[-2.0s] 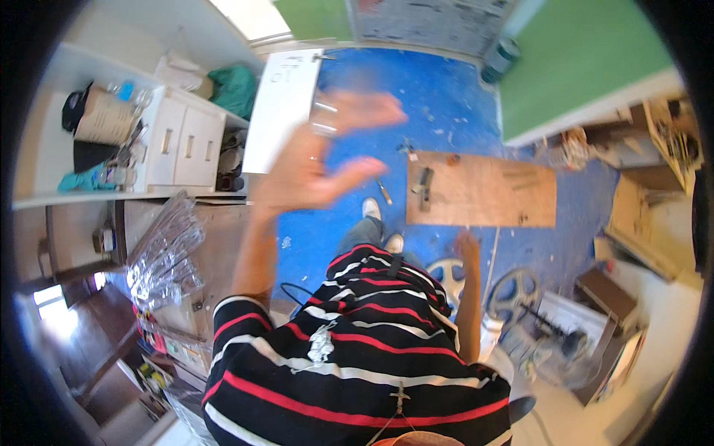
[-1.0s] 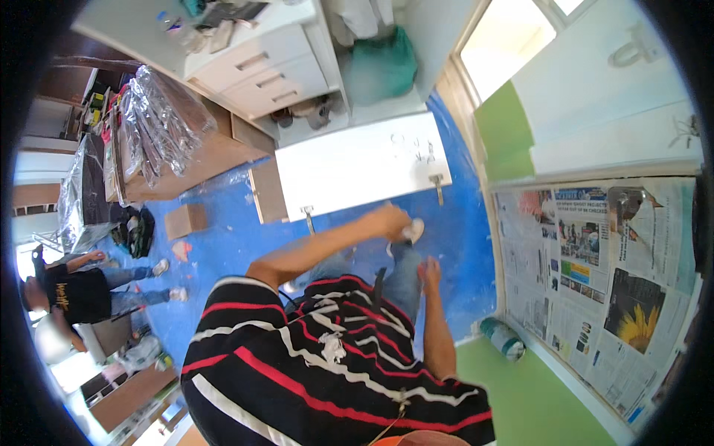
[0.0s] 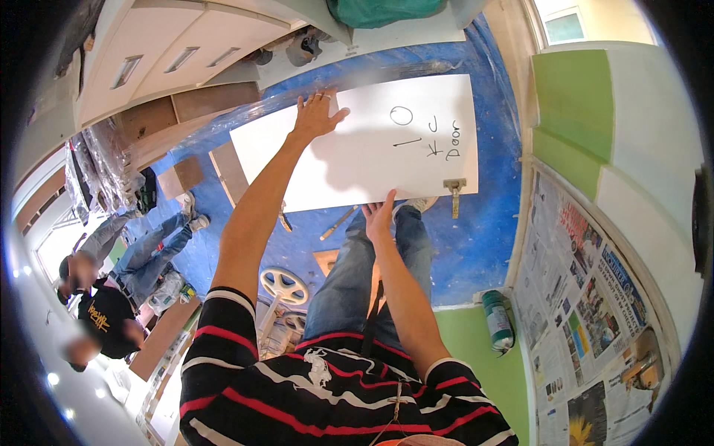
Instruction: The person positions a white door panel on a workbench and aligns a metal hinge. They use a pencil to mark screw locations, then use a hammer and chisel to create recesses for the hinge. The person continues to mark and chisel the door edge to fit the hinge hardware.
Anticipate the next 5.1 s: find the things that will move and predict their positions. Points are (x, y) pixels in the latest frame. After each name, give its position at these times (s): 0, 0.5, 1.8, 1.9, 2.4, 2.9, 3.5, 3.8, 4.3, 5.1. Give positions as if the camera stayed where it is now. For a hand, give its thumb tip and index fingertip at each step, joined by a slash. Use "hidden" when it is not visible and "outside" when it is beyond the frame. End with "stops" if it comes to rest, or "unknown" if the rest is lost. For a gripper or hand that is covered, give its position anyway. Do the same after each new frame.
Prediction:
white door panel with hinges: (359, 142) (358, 149) (372, 146) (368, 160) (362, 155) (357, 158) (362, 156) (362, 155) (354, 153) (361, 147)
left hand: (347, 111)/(330, 89) (349, 98)/(336, 98) (366, 203)/(379, 202) (382, 214)/(394, 208) (382, 203)/(394, 196) (377, 198)/(390, 193) (375, 194)/(388, 190) (376, 194)/(388, 189) (385, 201)/(388, 191) (444, 272)/(443, 263)
right hand: (396, 192)/(383, 189) (410, 193)/(395, 186) (411, 63)/(430, 50) (351, 97)/(374, 77) (326, 114)/(344, 89) (324, 102)/(340, 81) (328, 95)/(339, 75) (329, 96)/(336, 75) (377, 180)/(362, 166) (470, 293)/(465, 285)

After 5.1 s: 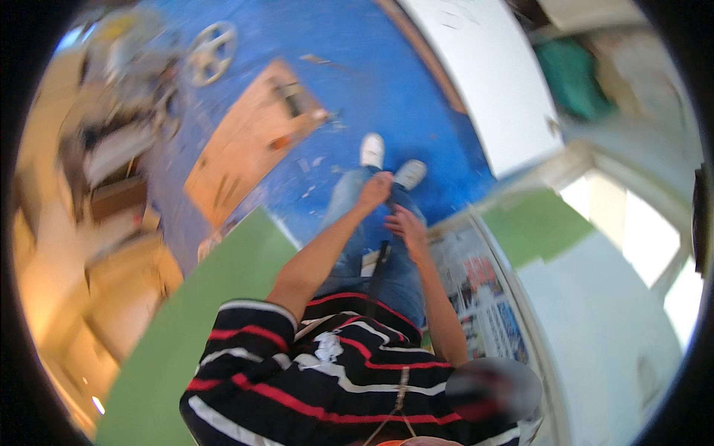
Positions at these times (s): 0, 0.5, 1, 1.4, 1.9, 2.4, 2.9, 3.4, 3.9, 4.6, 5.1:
brown edge banding strip: (230, 190) (230, 190) (230, 190) (230, 190) (233, 190) (245, 194) (291, 196) (416, 200) (512, 195) (517, 173) (510, 174)
left hand: (389, 180)/(391, 176) (301, 217)/(301, 213) (284, 251)/(283, 247) (273, 249)/(272, 244) (261, 250)/(259, 246) (269, 248)/(269, 244) (293, 207)/(290, 192) (415, 202)/(420, 192) (478, 225)/(475, 216) (495, 199)/(491, 192) (496, 202)/(494, 197)
right hand: (401, 216)/(394, 208) (394, 211)/(397, 207) (285, 195)/(287, 191) (256, 180)/(253, 176) (249, 176)/(246, 172) (253, 198)/(255, 196) (289, 186)/(292, 180) (444, 178)/(446, 172) (543, 179)/(540, 176) (550, 150)/(546, 153) (545, 146)/(538, 146)

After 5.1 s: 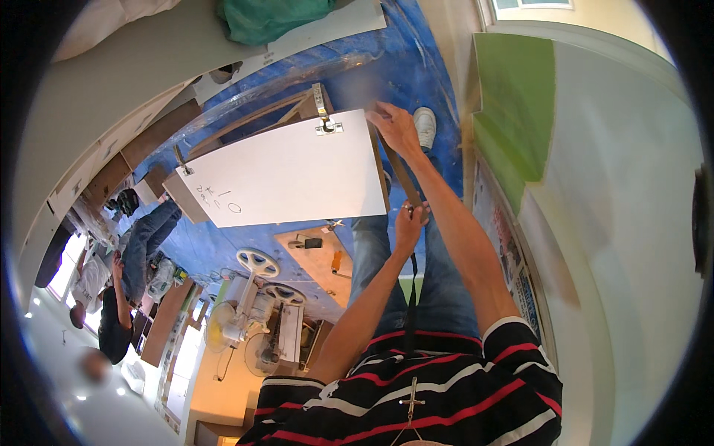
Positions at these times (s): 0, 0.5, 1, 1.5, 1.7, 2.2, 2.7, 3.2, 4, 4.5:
right hand: (367, 114)/(374, 105) (364, 117)/(372, 109) (367, 116)/(373, 109) (368, 118)/(372, 111) (366, 117)/(372, 111) (368, 117)/(372, 109) (367, 117)/(371, 110) (366, 118)/(371, 110) (379, 159)/(387, 145) (376, 158)/(382, 145)

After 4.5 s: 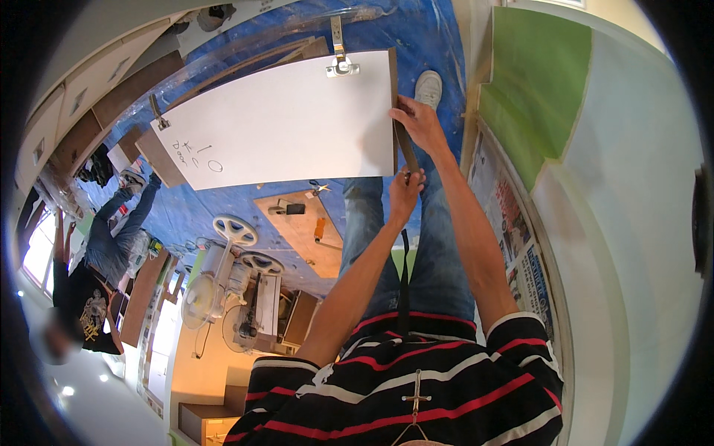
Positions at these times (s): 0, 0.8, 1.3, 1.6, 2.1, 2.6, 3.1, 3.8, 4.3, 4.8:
white door panel with hinges: (280, 123) (280, 123) (280, 123) (280, 123) (280, 123) (280, 123) (280, 118) (295, 113) (285, 110) (285, 110)
metal file with wooden handle: hidden (263, 185) (263, 185) (263, 185) (263, 185) (263, 185) (263, 185) (263, 185) (263, 185) (273, 169)
left hand: (417, 172)/(417, 167) (404, 176)/(411, 176) (403, 177)/(406, 179) (399, 177)/(404, 179) (398, 176)/(405, 182) (339, 183)/(334, 176) (273, 122)/(260, 111) (265, 119)/(252, 105) (259, 172)/(251, 170) (282, 160)/(277, 157)
right hand: (389, 113)/(394, 100) (393, 145)/(399, 132) (392, 154)/(398, 137) (392, 161)/(398, 145) (397, 156)/(399, 143) (423, 120)/(409, 114) (428, 97)/(416, 88) (404, 47)/(406, 32) (318, 124)/(303, 115) (313, 135)/(297, 124)

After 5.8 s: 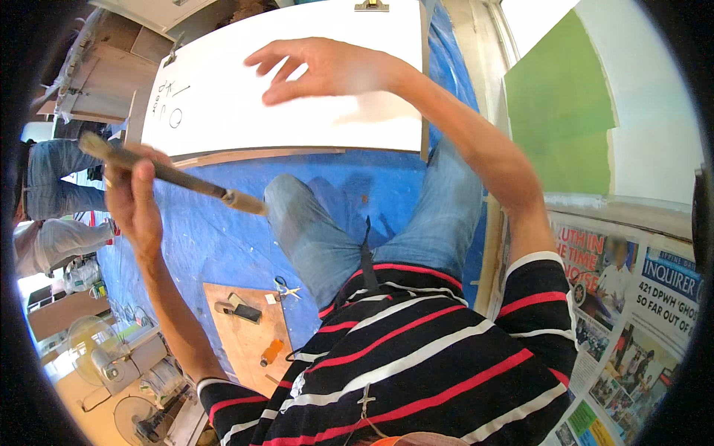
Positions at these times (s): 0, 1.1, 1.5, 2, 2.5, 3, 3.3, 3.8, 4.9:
metal file with wooden handle: (176, 176) (542, 155) (518, 155) (534, 135) (537, 122) (528, 92) (529, 83) (540, 62) (507, 5)
left hand: (148, 162)/(149, 152) (350, 15)/(339, 4) (349, 14)/(339, 2) (350, 14)/(336, 3) (351, 14)/outside (349, 15)/(342, 1) (349, 15)/(342, 1) (351, 15)/(342, 1) (358, 12)/outside
right hand: (270, 101)/(257, 72) (550, 148)/(522, 142) (531, 147)/(511, 143) (532, 126)/(524, 122) (523, 112)/(514, 109) (519, 83)/(509, 79) (518, 74)/(509, 70) (528, 55)/(518, 52) outside/(499, 1)

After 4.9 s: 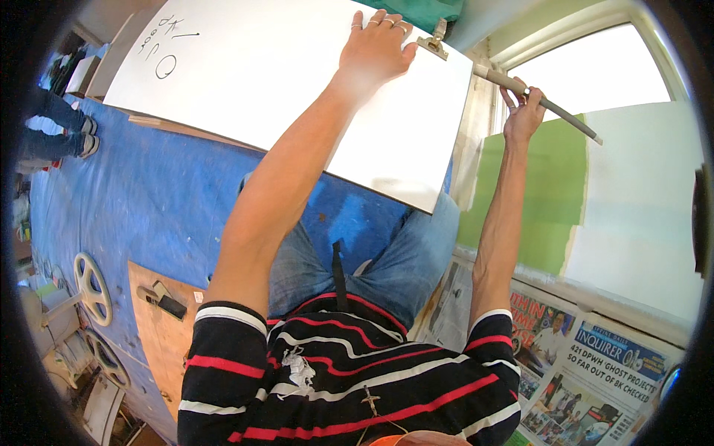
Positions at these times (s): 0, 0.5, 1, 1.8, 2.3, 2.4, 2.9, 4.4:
metal file with wooden handle: (538, 98) (531, 102) (536, 101) (540, 114) (536, 151) (527, 150) (529, 180) (519, 200)
right hand: (536, 91)/(530, 89) (532, 94)/(525, 92) (533, 90)/(524, 86) (535, 102)/(528, 99) (535, 141)/(524, 135) (536, 146)/(524, 138) (531, 173)/(521, 164) (525, 194)/(516, 183)

